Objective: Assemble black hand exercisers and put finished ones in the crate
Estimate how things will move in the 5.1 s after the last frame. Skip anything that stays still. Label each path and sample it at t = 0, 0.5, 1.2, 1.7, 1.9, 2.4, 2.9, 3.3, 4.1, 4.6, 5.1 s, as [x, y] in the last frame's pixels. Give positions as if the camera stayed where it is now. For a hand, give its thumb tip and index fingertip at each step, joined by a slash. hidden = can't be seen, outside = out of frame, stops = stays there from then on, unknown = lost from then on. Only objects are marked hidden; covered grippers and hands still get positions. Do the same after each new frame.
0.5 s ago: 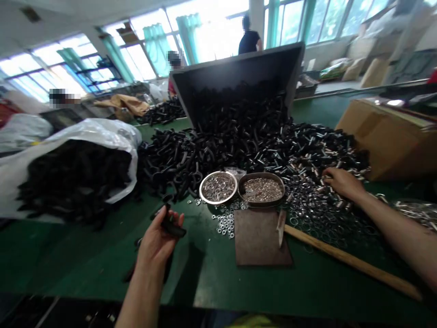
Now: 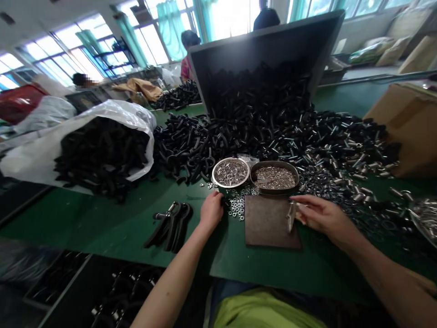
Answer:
black exerciser handle with slotted head: [220, 198] [244, 228] [265, 259] [275, 258] [263, 265] [271, 245] [277, 254] [278, 245] [256, 238] [260, 239] [254, 237]
silver coil spring: [294, 206] [271, 233] [273, 228] [281, 237] [279, 240] [277, 219] [284, 222] [288, 224] [251, 209] [251, 210] [244, 214]
adjustment screw with black knob: hidden hidden hidden hidden hidden hidden hidden hidden [303, 157] [267, 226] [266, 231]
left hand: [221, 204]/[226, 200] [261, 236]/[258, 227] [278, 246]/[272, 243] [294, 276]/[283, 265] [278, 259]/[273, 259] [268, 216]/[284, 237] [281, 227]/[289, 246] [287, 234]/[286, 246] [253, 212]/[258, 223] [254, 216]/[259, 225] [250, 221]/[254, 222]
right hand: [299, 206]/[291, 200] [270, 240]/[271, 234] [273, 231]/[269, 225] [288, 224]/[281, 223] [315, 211]/[309, 212] [282, 224]/[282, 228] [283, 234]/[279, 236] [290, 201]/[284, 208] [307, 161]/[299, 163] [267, 227]/[264, 223] [266, 225]/[259, 219]

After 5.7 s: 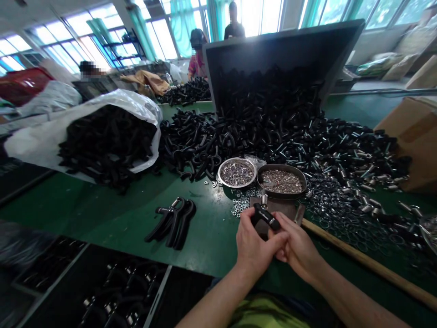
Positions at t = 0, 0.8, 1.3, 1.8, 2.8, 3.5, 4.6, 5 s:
black exerciser handle with slotted head: [263, 220] [268, 231] [268, 229] [268, 229] [270, 233] [269, 232] [248, 232] [248, 232]
silver coil spring: [264, 199] [275, 216] [275, 215] [275, 216] [276, 217] [275, 216] [263, 213] [249, 205]
adjustment screw with black knob: [274, 224] [271, 237] [271, 237] [271, 237] hidden hidden hidden [237, 216]
left hand: [277, 229]/[255, 213] [277, 247]/[267, 221] [277, 247]/[266, 221] [275, 245]/[267, 222] [276, 248]/[272, 216] [276, 248]/[271, 217] [252, 220]/[250, 213] [235, 211]/[247, 214]
right hand: [274, 215]/[269, 220] [241, 177]/[241, 180] [241, 173]/[239, 174] [275, 216]/[268, 215] [237, 179]/[235, 179] [232, 180]/[231, 181] [270, 204]/[267, 207] [263, 205]/[264, 206]

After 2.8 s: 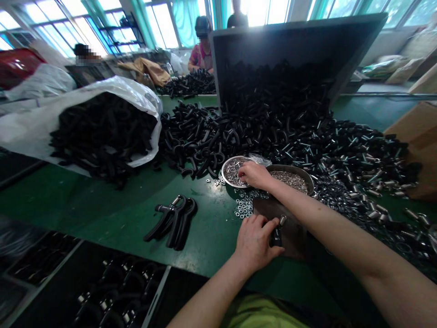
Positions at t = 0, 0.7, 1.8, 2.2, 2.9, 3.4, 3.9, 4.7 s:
wooden-handled hammer: [381, 275] [381, 275] [381, 275] [381, 275] [381, 275] [381, 275] [381, 275] [369, 264]
black exerciser handle with slotted head: [276, 237] [275, 236] [255, 236] [256, 237] [259, 236] [262, 238] [269, 243] [270, 241]
silver coil spring: [283, 220] [282, 220] [271, 217] [257, 208] [259, 208] [263, 210] [271, 213] [281, 231]
adjustment screw with black knob: hidden hidden hidden [244, 219] [245, 218] [248, 218] [256, 224] [274, 250]
left hand: [283, 253]/[278, 220] [283, 253]/[278, 220] [260, 225]/[257, 216] [242, 214]/[254, 218] [242, 212]/[259, 220] [244, 213]/[262, 221] [253, 217]/[270, 224] [277, 262]/[272, 230]
right hand: [242, 179]/[239, 178] [236, 179]/[235, 181] [276, 207]/[273, 209] [270, 207]/[269, 208] [287, 177]/[288, 176] [283, 199]/[281, 199] [279, 224]/[280, 229] [318, 238]/[320, 234]

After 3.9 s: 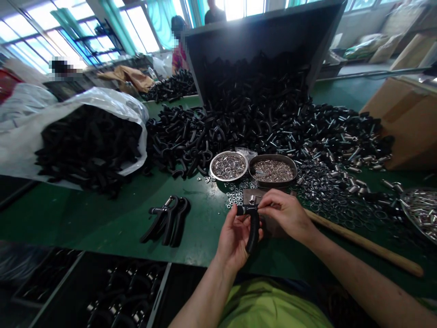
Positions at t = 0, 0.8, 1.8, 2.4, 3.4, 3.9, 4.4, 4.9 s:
wooden-handled hammer: [352, 237] [335, 229] [307, 229] [344, 239] stops
black exerciser handle with slotted head: [253, 226] [258, 226] [259, 225] [276, 218] [280, 230] [283, 234] [275, 233] [269, 246]
black hooked exerciser handle: hidden hidden hidden hidden [202, 199] [249, 224] [246, 226] [247, 236]
silver coil spring: [253, 199] [267, 215] [266, 216] [280, 200] [276, 203] [269, 213] [261, 214] [264, 221]
adjustment screw with black knob: [240, 210] [262, 233] [263, 233] [291, 224] hidden hidden [282, 234] [278, 229]
left hand: [236, 205]/[253, 209] [265, 243]/[258, 215] [266, 243]/[257, 218] [285, 236]/[269, 212] [212, 189]/[206, 184] [283, 245]/[260, 214] [271, 239]/[249, 204] [271, 254]/[249, 212]
right hand: [260, 208]/[261, 212] [299, 216]/[302, 212] [308, 230]/[293, 213] [284, 217]/[278, 202] [281, 211]/[276, 213] [274, 229]/[269, 232] [281, 219]/[275, 219] [259, 228]/[265, 236]

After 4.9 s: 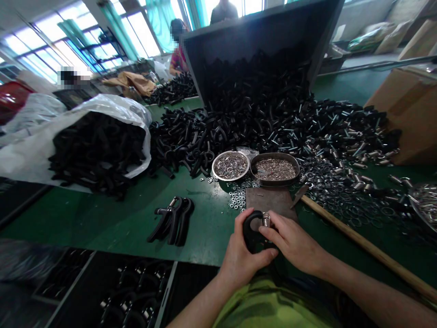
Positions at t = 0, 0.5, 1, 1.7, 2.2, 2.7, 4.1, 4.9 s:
wooden-handled hammer: [358, 240] [358, 240] [358, 240] [358, 240] [358, 240] hidden [308, 227] [324, 203]
black exerciser handle with slotted head: [272, 244] [274, 235] [269, 236] [269, 236] [269, 236] [270, 236] [269, 236] [251, 219]
black hooked exerciser handle: [249, 234] [254, 220] [249, 229] [249, 229] [249, 229] [248, 232] [251, 227] [271, 226]
silver coil spring: [266, 220] [263, 212] [260, 209] [260, 209] [260, 209] [261, 209] [261, 211] [269, 204]
adjustment screw with black knob: [281, 227] [278, 223] [275, 220] [275, 220] [277, 220] [278, 220] [278, 221] [251, 203]
left hand: [273, 252]/[251, 211] [269, 228]/[256, 204] [228, 181]/[228, 182] [230, 172]/[231, 171] [232, 197]/[230, 192] [250, 214]/[258, 212] [258, 226]/[255, 213] [276, 230]/[272, 218]
right hand: [261, 227]/[267, 235] [263, 198]/[267, 207] [259, 193]/[260, 194] [268, 192]/[264, 192] [260, 199]/[254, 196] [285, 202]/[281, 196] [299, 227]/[283, 208] [310, 189]/[305, 186]

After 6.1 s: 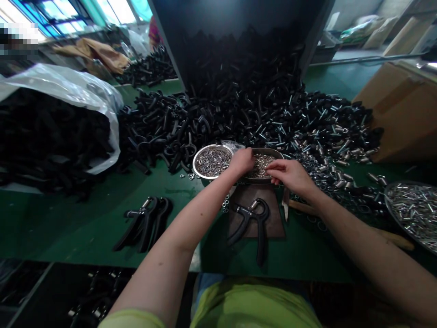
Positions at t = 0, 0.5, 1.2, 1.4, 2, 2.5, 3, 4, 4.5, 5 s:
wooden-handled hammer: [311, 210] [311, 210] [311, 210] [311, 210] [343, 224] [318, 215] [305, 208] [306, 220] stops
metal tweezers: hidden hidden hidden hidden hidden [255, 173] [255, 172] [256, 169] [282, 176] [275, 208]
left hand: [253, 158]/[253, 158] [237, 204]/[233, 202] [255, 218]/[255, 217] [254, 217]/[254, 217] [251, 216]/[254, 217] [253, 217]/[254, 217] [254, 217]/[255, 218] [246, 210]/[246, 211] [246, 212]/[245, 214] [247, 213]/[247, 215]
right hand: [267, 172]/[264, 171] [259, 200]/[259, 201] [257, 201]/[256, 200] [259, 200]/[256, 196] [311, 216]/[311, 208] [309, 211]/[298, 196] [302, 213]/[290, 190] [261, 169]/[260, 169] [270, 181]/[269, 178] [259, 210]/[261, 215]

